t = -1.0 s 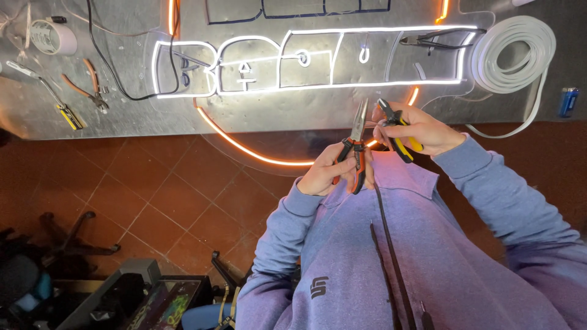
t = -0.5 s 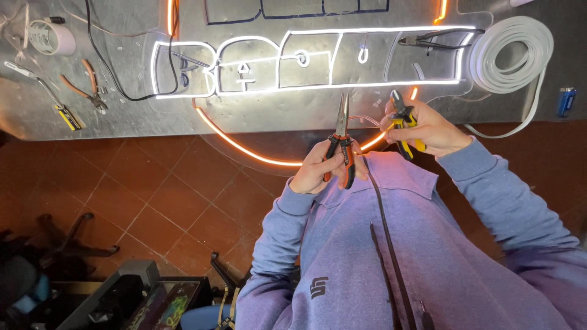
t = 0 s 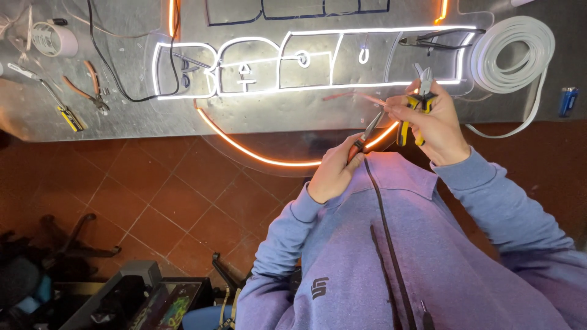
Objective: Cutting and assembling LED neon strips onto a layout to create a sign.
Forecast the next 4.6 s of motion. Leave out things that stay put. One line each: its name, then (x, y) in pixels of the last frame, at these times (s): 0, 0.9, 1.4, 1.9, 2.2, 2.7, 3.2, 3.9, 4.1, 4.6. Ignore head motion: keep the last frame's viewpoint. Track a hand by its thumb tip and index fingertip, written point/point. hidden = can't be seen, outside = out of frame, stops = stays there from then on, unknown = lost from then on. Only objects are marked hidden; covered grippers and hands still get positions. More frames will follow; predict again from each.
orange and black needle-nose pliers: (361, 141) (362, 139) (370, 149) (370, 150) (370, 152) (370, 151) (385, 136) stops
yellow and black wire cutters: (420, 101) (408, 113) (401, 129) (398, 130) (399, 131) (398, 131) (415, 110) stops
short thin red and white wire: (361, 96) (352, 114) (363, 120) (364, 121) (366, 125) (365, 126) (371, 108) (375, 106) (375, 107) (380, 116)
left hand: (363, 155)/(368, 135) (368, 149)/(374, 144) (371, 165)/(375, 160) (370, 168)/(371, 165) (372, 168)/(373, 168) (370, 169)/(372, 167) (383, 155)/(390, 148) (387, 149)/(390, 146) stops
right hand: (396, 109)/(411, 92) (411, 109)/(401, 95) (405, 100)/(405, 100) (399, 102)/(397, 102) (398, 106)/(398, 103) (396, 101)/(403, 105) (418, 78)/(421, 83) (422, 73)/(423, 79) (419, 73)/(423, 79) (416, 76)/(428, 83)

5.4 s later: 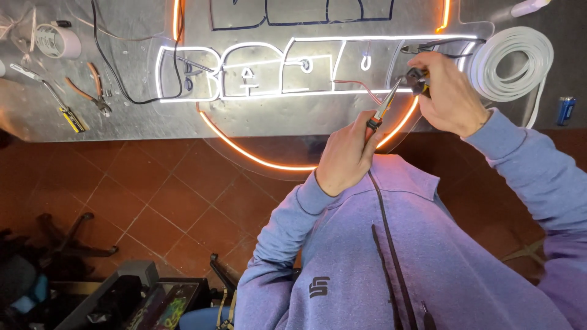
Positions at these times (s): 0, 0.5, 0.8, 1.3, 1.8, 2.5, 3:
orange and black needle-nose pliers: (375, 121) (380, 129) (380, 131) (382, 129) (383, 130) (393, 128) (391, 126)
yellow and black wire cutters: (418, 81) (427, 129) (427, 134) (421, 137) (424, 136) (443, 124) (440, 122)
short thin red and white wire: (361, 85) (375, 98) (374, 99) (369, 96) (371, 96) (376, 87) (371, 87)
left hand: (379, 135)/(374, 112) (383, 143)/(385, 127) (385, 144)/(387, 129) (384, 143)/(383, 128) (386, 145)/(383, 128) (401, 137)/(398, 114) (400, 135)/(394, 110)
right hand: (425, 91)/(416, 61) (394, 110)/(402, 108) (401, 112)/(405, 114) (401, 110)/(403, 115) (399, 111)/(405, 114) (406, 109)/(433, 109) (401, 106)/(428, 108)

